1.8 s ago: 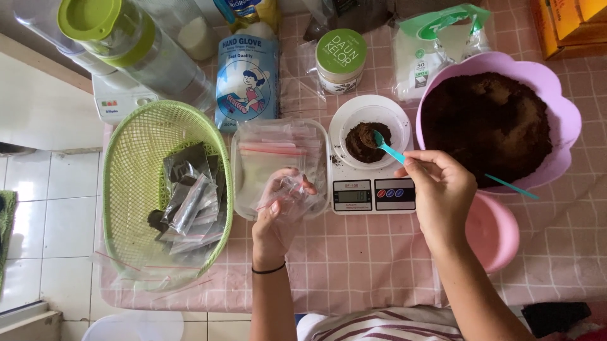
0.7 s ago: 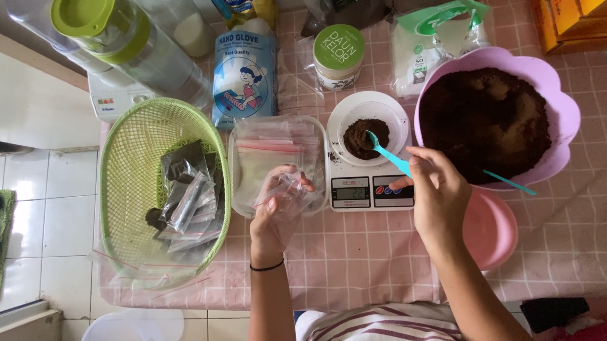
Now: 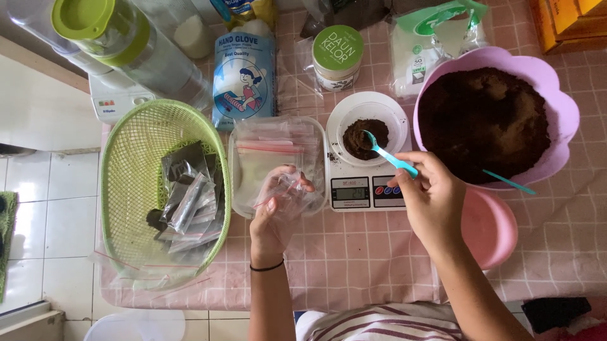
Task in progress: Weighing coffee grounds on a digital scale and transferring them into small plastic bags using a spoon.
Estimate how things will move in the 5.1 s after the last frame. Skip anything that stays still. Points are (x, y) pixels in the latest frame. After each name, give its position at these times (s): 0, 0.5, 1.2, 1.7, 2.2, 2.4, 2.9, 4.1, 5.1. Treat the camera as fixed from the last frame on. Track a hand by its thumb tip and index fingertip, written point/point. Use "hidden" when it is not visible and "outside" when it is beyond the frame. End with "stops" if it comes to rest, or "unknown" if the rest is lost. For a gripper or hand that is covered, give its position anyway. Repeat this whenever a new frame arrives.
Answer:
teal plastic spoon: (389, 156) (396, 149) (400, 149) (395, 151) (426, 137) (415, 137) (409, 140) (479, 117) (405, 137)
small clear plastic bag: (285, 197) (285, 197) (286, 197) (285, 198) (286, 198) (286, 198) (285, 198) (321, 195) (329, 179)
left hand: (272, 201)/(291, 169) (273, 203)/(290, 168) (274, 202)/(292, 167) (276, 202)/(292, 167) (276, 202)/(292, 172) (274, 200)/(291, 167) (274, 202)/(290, 168) (346, 221)/(322, 153) (359, 195)/(330, 146)
right hand: (399, 170)/(394, 155) (413, 167)/(407, 153) (415, 165)/(410, 152) (416, 167)/(414, 151) (442, 158)/(439, 148) (432, 160)/(427, 148) (426, 162)/(422, 149) (497, 128)/(486, 116) (421, 147)/(413, 141)

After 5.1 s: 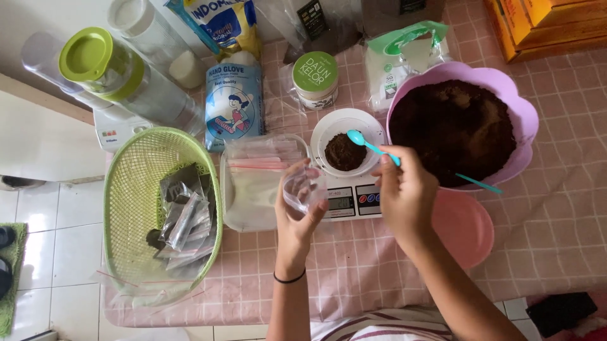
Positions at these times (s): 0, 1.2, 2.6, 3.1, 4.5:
teal plastic spoon: (373, 148) (362, 168) (367, 160) (359, 158) (364, 168)
small clear plastic bag: (303, 189) (311, 182) (327, 155) (324, 158) (312, 173)
left hand: (328, 201)/(306, 160) (339, 193)/(312, 153) (344, 167)/(329, 116) (343, 167)/(326, 119) (334, 185)/(313, 136)
right hand: (387, 156)/(380, 151) (370, 173)/(368, 167) (392, 168)/(388, 167) (381, 178)/(375, 173) (373, 177)/(374, 174)

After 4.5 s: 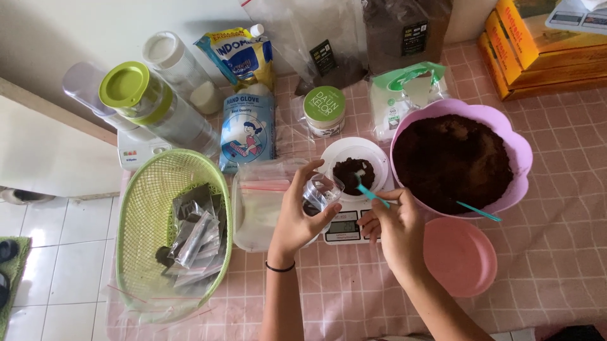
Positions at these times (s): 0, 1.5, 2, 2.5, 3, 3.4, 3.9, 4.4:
teal plastic spoon: (368, 192) (389, 178) (379, 176) (381, 178) (371, 185) (364, 193) (369, 185) (379, 184)
small clear plastic bag: (321, 194) (296, 196) (297, 195) (302, 196) (315, 195) (320, 198) (314, 195) (336, 175)
left hand: (340, 206)/(322, 160) (319, 201)/(291, 152) (319, 201)/(292, 152) (327, 201)/(300, 153) (335, 205)/(313, 160) (341, 206)/(326, 163) (336, 205)/(327, 166) (354, 190)/(339, 148)
right hand: (377, 201)/(378, 198) (406, 189)/(407, 183) (398, 188)/(392, 189) (397, 191)/(391, 190) (383, 194)/(378, 194) (377, 198)/(376, 196) (390, 194)/(390, 192) (398, 193)/(397, 189)

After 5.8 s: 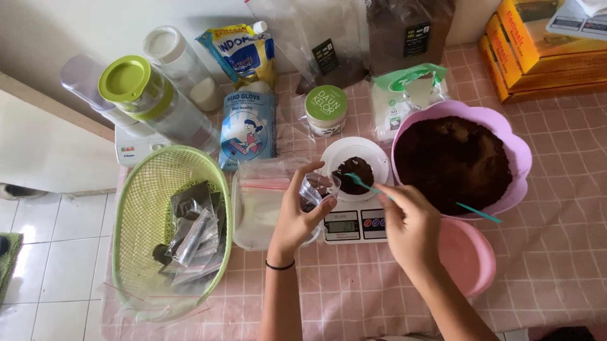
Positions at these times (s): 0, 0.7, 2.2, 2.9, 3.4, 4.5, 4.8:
teal plastic spoon: (368, 187) (365, 196) (353, 195) (373, 177) (357, 188) (353, 193) (352, 193)
small clear plastic bag: (318, 191) (319, 194) (330, 186) (293, 185) (300, 188) stops
left hand: (336, 197)/(321, 161) (337, 199)/(324, 166) (337, 193)/(326, 153) (311, 183)/(285, 156) (322, 193)/(301, 159) (313, 194)/(301, 160) (313, 195)/(301, 160)
right hand: (380, 194)/(372, 186) (376, 206)/(371, 201) (370, 214)/(372, 213) (391, 193)/(392, 188) (374, 197)/(370, 195) (367, 204)/(365, 203) (364, 203)/(365, 203)

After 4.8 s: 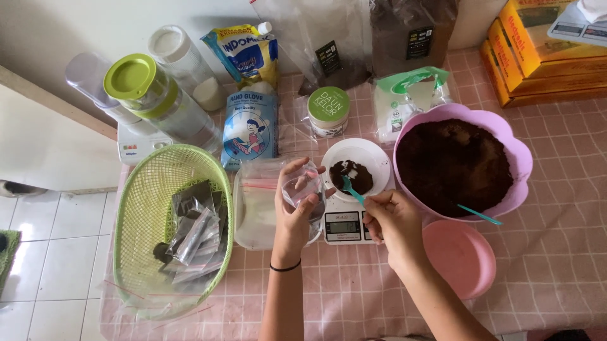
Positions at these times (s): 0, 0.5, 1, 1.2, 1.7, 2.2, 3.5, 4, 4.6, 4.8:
teal plastic spoon: (355, 193) (359, 187) (363, 188) (351, 196) (368, 177) (368, 186) (374, 176) (371, 190) (368, 191) (377, 186)
small clear plastic bag: (303, 190) (314, 190) (325, 190) (327, 192) (313, 188) (308, 189) (312, 191) (317, 187) (322, 194) (329, 193)
left hand: (317, 194)/(305, 159) (333, 200)/(315, 163) (340, 194)/(319, 153) (341, 200)/(322, 155) (335, 192)/(312, 158) (330, 191)/(307, 159) (332, 194)/(311, 162) (338, 190)/(319, 162) (341, 202)/(323, 165) (343, 203)/(324, 161)
right hand: (367, 204)/(368, 203) (374, 198)/(373, 202) (380, 206)/(383, 208) (368, 219)/(366, 219) (391, 199)/(390, 200) (375, 198)/(372, 202) (382, 183)/(380, 177) (382, 199)/(382, 198) (382, 199)/(382, 199) (392, 195)/(391, 194)

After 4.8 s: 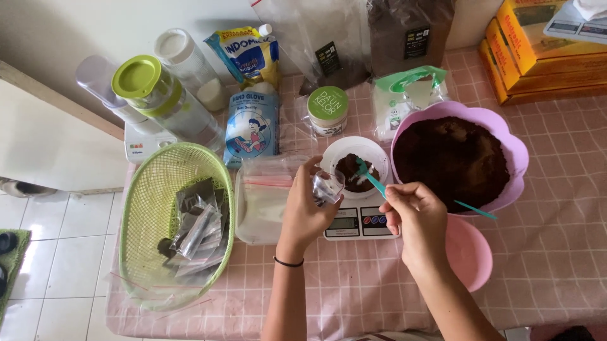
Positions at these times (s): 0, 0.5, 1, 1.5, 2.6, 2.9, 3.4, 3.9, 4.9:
teal plastic spoon: (374, 181) (346, 196) (374, 172) (367, 180) (364, 185) (364, 185) (344, 199) (370, 171) (378, 173)
small clear plastic bag: (326, 188) (332, 189) (309, 183) (313, 185) (315, 196) (321, 189) (328, 193) (321, 196) (329, 199)
left hand: (340, 198)/(322, 157) (334, 203)/(328, 156) (327, 188)/(304, 154) (332, 192)/(313, 160) (335, 204)/(316, 167) (339, 200)/(318, 158) (341, 205)/(324, 156) (334, 207)/(322, 171) (339, 213)/(334, 175)
right hand: (388, 190)/(387, 189) (376, 211)/(359, 205) (388, 181)/(385, 178) (378, 189)/(378, 186) (378, 195)/(380, 197) (383, 203)/(384, 204) (376, 212)/(364, 208) (389, 177)/(381, 179) (398, 176)/(395, 179)

